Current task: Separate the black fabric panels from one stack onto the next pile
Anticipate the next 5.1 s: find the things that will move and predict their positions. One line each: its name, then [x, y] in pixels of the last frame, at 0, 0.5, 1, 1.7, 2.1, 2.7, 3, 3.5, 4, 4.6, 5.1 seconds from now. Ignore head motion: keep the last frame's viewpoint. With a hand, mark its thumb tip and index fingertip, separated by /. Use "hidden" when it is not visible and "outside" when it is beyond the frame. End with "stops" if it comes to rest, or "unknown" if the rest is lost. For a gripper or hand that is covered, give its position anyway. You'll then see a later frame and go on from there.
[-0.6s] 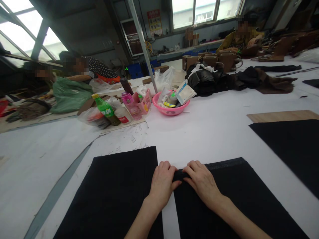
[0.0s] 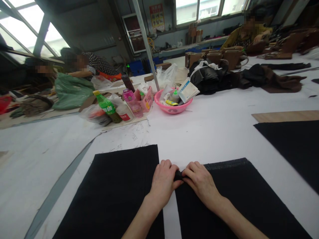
black fabric panel with glued edge: [234, 206] [234, 205] [233, 205] [233, 205] [233, 204] [233, 205] [232, 206] [231, 206] [232, 206] [233, 201] [231, 197]
left hand: [181, 183]/[178, 173] [178, 170]/[175, 170] [179, 168]/[174, 169] [177, 169]/[174, 169] [175, 165]/[174, 166] [178, 181]/[178, 182] [177, 182]/[178, 183] [175, 181]/[178, 182] [177, 180]/[178, 182] [177, 174]/[179, 175] [175, 176]/[178, 181]
right hand: [186, 177]/[184, 178] [186, 178]/[184, 177] [186, 178]/[185, 181] [185, 180]/[184, 177] [187, 180]/[187, 180] [185, 183]/[181, 177] [190, 177]/[193, 174] [245, 168]/[253, 167] [200, 176]/[197, 170] [192, 175]/[189, 174] [195, 173]/[188, 173]

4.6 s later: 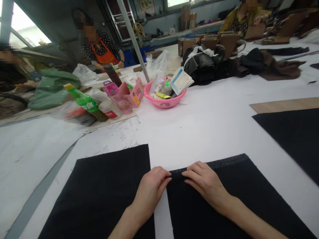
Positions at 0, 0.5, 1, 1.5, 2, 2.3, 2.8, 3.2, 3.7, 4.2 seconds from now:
black fabric panel with glued edge: [232, 204] [228, 198] [226, 194] [226, 195] [227, 195] [227, 196] [229, 201] [234, 207] [234, 209] [234, 212]
left hand: [169, 178]/[171, 179] [168, 180]/[171, 186] [167, 180]/[171, 183] [170, 181]/[173, 180] [168, 181]/[172, 179] [168, 181]/[173, 178] [161, 186]/[167, 179] [170, 192]/[177, 178] [167, 196]/[174, 179] [165, 194]/[168, 179]

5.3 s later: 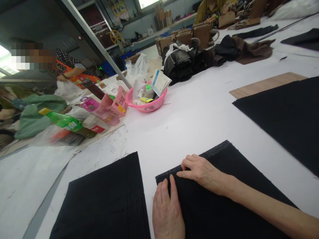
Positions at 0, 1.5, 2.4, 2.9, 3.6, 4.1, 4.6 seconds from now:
black fabric panel with glued edge: [220, 202] [217, 199] stops
left hand: [168, 197]/[171, 178] [170, 193]/[178, 174] [175, 189]/[184, 171] [177, 189]/[185, 172] [178, 185]/[188, 169] [182, 183]/[191, 168] [185, 180]/[194, 165]
right hand: [184, 173]/[179, 176] [191, 167]/[187, 172] [200, 161]/[194, 167] [198, 163]/[193, 168] [198, 164]/[194, 167] [204, 160]/[199, 165] [204, 161]/[200, 164]

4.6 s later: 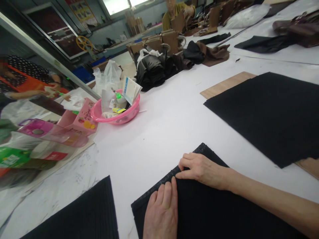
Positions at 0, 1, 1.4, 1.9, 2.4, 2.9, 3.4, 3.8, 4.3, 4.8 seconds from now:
black fabric panel with glued edge: [201, 215] [202, 213] [202, 212] [202, 210] [201, 208] [201, 207] [202, 205] [202, 205] [202, 200] [203, 197]
left hand: [167, 201]/[174, 180] [167, 197]/[177, 178] [172, 193]/[180, 174] [174, 191]/[182, 174] [174, 188]/[184, 169] [178, 184]/[187, 167] [180, 181]/[189, 164] [183, 179]/[191, 163] [186, 174]/[194, 159] [188, 174]/[195, 158]
right hand: [182, 174]/[179, 179] [187, 169]/[185, 175] [189, 165]/[187, 171] [193, 163]/[190, 169] [193, 162]/[193, 166] [195, 161]/[194, 165] [200, 155]/[200, 160] [201, 156]/[198, 160] [203, 151]/[199, 156] [206, 151]/[201, 155]

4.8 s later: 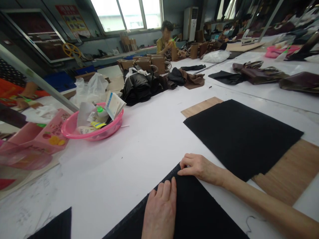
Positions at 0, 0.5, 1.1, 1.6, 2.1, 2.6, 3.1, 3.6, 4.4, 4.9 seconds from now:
black fabric panel with glued edge: [178, 226] [179, 226] [181, 218] [181, 217] [183, 216] [183, 213] [183, 213] [184, 215] outside [174, 238]
left hand: [166, 198]/[174, 179] [169, 192]/[175, 178] [170, 192]/[178, 174] [175, 188]/[180, 172] [175, 187]/[180, 171] [175, 186]/[181, 170] [176, 187]/[182, 170] [178, 184]/[183, 169] [162, 209]/[163, 191] unknown
right hand: [183, 171]/[179, 176] [183, 173]/[181, 176] [185, 168]/[183, 172] [186, 168]/[184, 172] [188, 166]/[186, 170] [189, 166]/[183, 166] [189, 168]/[186, 170] [190, 169]/[185, 170] [198, 175]/[185, 170] [196, 172]/[184, 169]

